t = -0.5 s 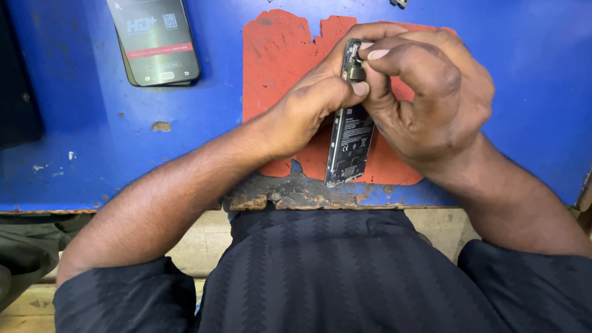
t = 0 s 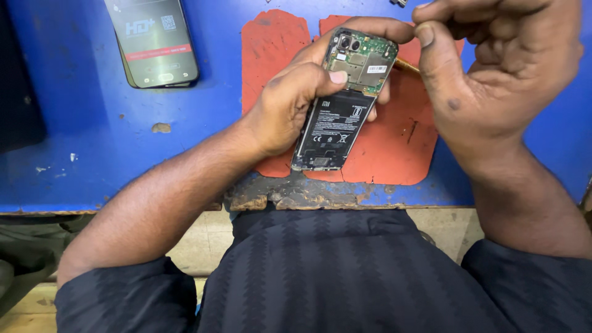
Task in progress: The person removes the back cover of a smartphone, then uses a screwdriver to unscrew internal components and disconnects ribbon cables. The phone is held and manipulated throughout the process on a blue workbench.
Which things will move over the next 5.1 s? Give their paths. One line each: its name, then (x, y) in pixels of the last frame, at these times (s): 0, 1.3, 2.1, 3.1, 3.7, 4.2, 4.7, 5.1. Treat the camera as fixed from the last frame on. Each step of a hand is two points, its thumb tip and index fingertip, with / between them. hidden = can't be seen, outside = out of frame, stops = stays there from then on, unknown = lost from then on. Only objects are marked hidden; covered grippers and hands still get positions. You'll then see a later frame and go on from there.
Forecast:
left hand: (331, 85)/(389, 35) (350, 58)/(393, 39) (306, 34)/(366, 30) (301, 33)/(369, 26) (303, 31)/(373, 24) (323, 49)/(377, 26) (322, 49)/(376, 27) (306, 36)/(364, 30)
right hand: (434, 49)/(474, 23) (352, 92)/(374, 83) (345, 101)/(346, 76) (341, 107)/(331, 95) (342, 109)/(335, 98) (358, 89)/(370, 85) (358, 90)/(369, 89) (366, 84)/(375, 77)

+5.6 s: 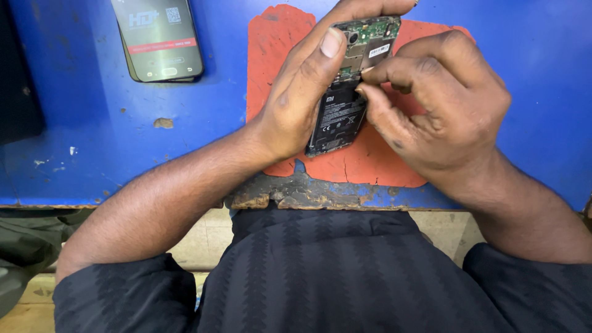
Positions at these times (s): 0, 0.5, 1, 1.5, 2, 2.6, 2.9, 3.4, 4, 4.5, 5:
opened smartphone with exposed battery and circuit board: (350, 87) (356, 88) (351, 83) (346, 82) (357, 95) (355, 88) (357, 85) (366, 83) (371, 89) (348, 85) (343, 78)
left hand: (329, 41)/(387, 17) (342, 52)/(395, 23) (316, 17)/(379, 13) (355, 73)/(375, 8) (368, 95)/(396, 16) (364, 88)/(389, 19) (359, 90)/(391, 21) (364, 96)/(407, 27) (366, 103)/(407, 48) (360, 80)/(383, 11) (353, 73)/(366, 11)
right hand: (368, 79)/(381, 78) (376, 85)/(388, 84) (375, 82)/(387, 67) (410, 55)/(423, 46) (421, 51)/(430, 35) (439, 35)/(423, 40) (439, 37)/(428, 32) (439, 50)/(436, 44) (429, 58)/(440, 58) (450, 35)/(440, 37) (465, 23)/(456, 22)

